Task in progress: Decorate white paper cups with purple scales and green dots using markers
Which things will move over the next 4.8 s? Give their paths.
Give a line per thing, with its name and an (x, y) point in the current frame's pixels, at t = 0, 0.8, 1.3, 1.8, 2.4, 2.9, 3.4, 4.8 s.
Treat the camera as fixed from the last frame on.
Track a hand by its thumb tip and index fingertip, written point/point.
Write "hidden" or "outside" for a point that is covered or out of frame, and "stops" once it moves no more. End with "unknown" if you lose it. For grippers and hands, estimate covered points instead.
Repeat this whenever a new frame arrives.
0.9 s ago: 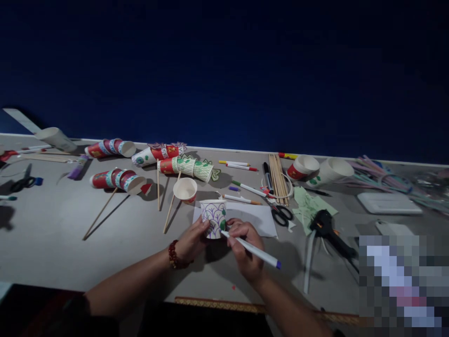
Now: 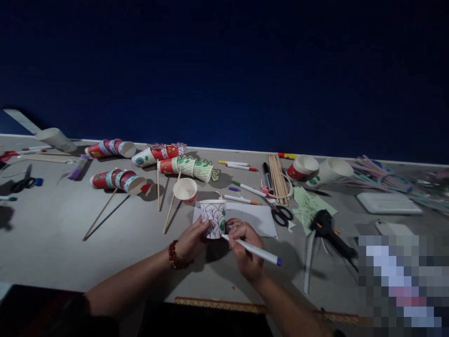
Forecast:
left hand: (210, 219)/(219, 211) (210, 220)/(218, 208) (210, 220)/(219, 208) (209, 220)/(218, 210) (209, 220)/(218, 211) (208, 219)/(217, 213) (212, 220)/(220, 213) (216, 226)/(219, 213)

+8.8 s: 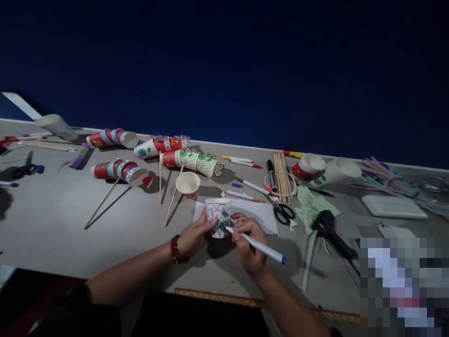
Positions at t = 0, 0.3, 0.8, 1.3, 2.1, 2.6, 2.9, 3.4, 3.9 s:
right hand: (236, 232)/(235, 236) (238, 233)/(240, 238) (236, 233)/(237, 238) (236, 233)/(236, 237) (234, 234)/(235, 238) (235, 238)/(237, 247) (235, 235)/(235, 240) (234, 234)/(234, 238) (238, 233)/(238, 239)

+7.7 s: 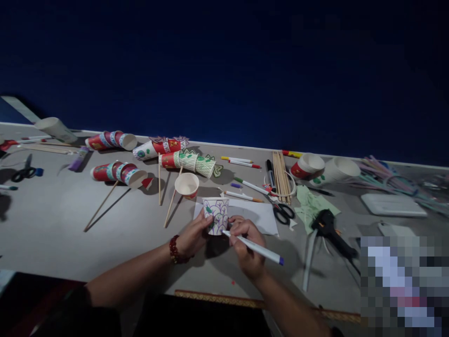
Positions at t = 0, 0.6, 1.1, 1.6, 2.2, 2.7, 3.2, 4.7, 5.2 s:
white marker with purple end: (253, 246) (253, 245) (254, 246) (257, 244) (255, 245) (258, 247) (262, 246) (255, 226) (255, 225)
left hand: (213, 215)/(218, 201) (213, 215)/(218, 200) (213, 215)/(217, 200) (213, 215)/(218, 202) (213, 215)/(217, 201) (212, 217)/(218, 206) (212, 212)/(221, 206) (220, 214)/(228, 212) (209, 216)/(222, 214)
right hand: (233, 235)/(233, 239) (233, 234)/(232, 239) (234, 236)/(234, 242) (237, 232)/(236, 237) (234, 234)/(234, 240) (236, 237)/(238, 247) (239, 233)/(241, 239) (242, 209)/(242, 201) (241, 210)/(244, 197)

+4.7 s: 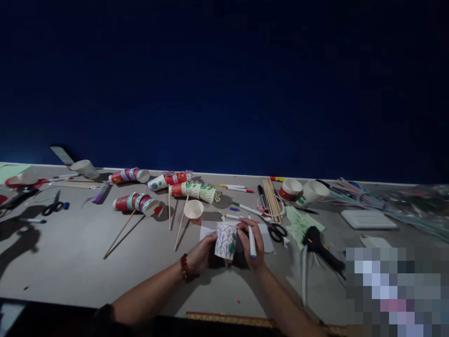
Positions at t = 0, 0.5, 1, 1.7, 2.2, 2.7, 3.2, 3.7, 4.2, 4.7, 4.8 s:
white paper cup with purple scales: (226, 241) (218, 240) (217, 235) (223, 234) (226, 237) (227, 234) (226, 242) (222, 244) (220, 241) stops
white marker with purple end: (252, 242) (251, 242) (247, 243) (246, 237) (254, 240) (256, 239) (252, 240) (248, 242) (251, 235) (260, 236) (263, 235)
left hand: (222, 234)/(230, 233) (214, 236)/(224, 234) (209, 228)/(222, 229) (223, 248)/(219, 226) (208, 225)/(220, 231) (218, 239)/(223, 229) (225, 263)/(222, 222) (219, 241)/(221, 227) (220, 239)/(220, 226) stops
right hand: (240, 228)/(239, 221) (239, 229)/(241, 218) (234, 234)/(236, 220) (231, 241)/(238, 214) (239, 242)/(244, 216) (244, 235)/(244, 215) (239, 232)/(236, 220) (233, 232)/(230, 224) (243, 225)/(235, 218) (256, 225)/(245, 218) (256, 223)/(246, 218)

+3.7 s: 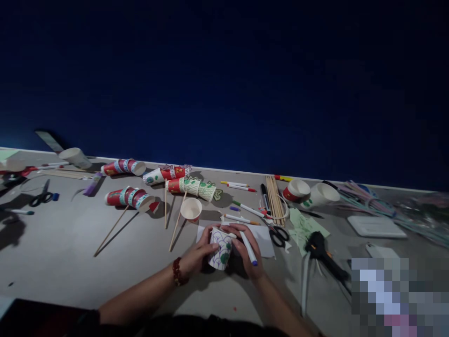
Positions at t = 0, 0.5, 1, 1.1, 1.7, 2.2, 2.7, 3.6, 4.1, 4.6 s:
white paper cup with purple scales: (220, 248) (218, 244) (219, 243) (219, 241) (219, 241) (219, 241) (218, 245) (214, 240) (216, 241) (218, 245)
white marker with purple end: (248, 248) (251, 240) (262, 241) (265, 241) (244, 221) (237, 211) (247, 242) (262, 231) (258, 233) (252, 234)
small purple marker cap: (235, 208) (235, 208) (235, 208) (235, 208) (235, 208) hidden hidden (238, 225) (235, 232) hidden
left hand: (217, 245)/(220, 228) (219, 243)/(218, 226) (218, 240)/(218, 225) (218, 239)/(217, 225) (219, 246)/(222, 229) (218, 245)/(221, 228) (208, 252)/(224, 237) (204, 241)/(223, 227) (205, 243)/(224, 233) (209, 250)/(224, 239)
right hand: (233, 236)/(230, 227) (244, 229)/(235, 219) (258, 230)/(247, 221) (258, 227)/(247, 220) (238, 213)/(234, 205) (238, 208)/(230, 200) (231, 232)/(226, 227) (249, 222)/(239, 223) (243, 227)/(238, 230) (236, 229)/(234, 238)

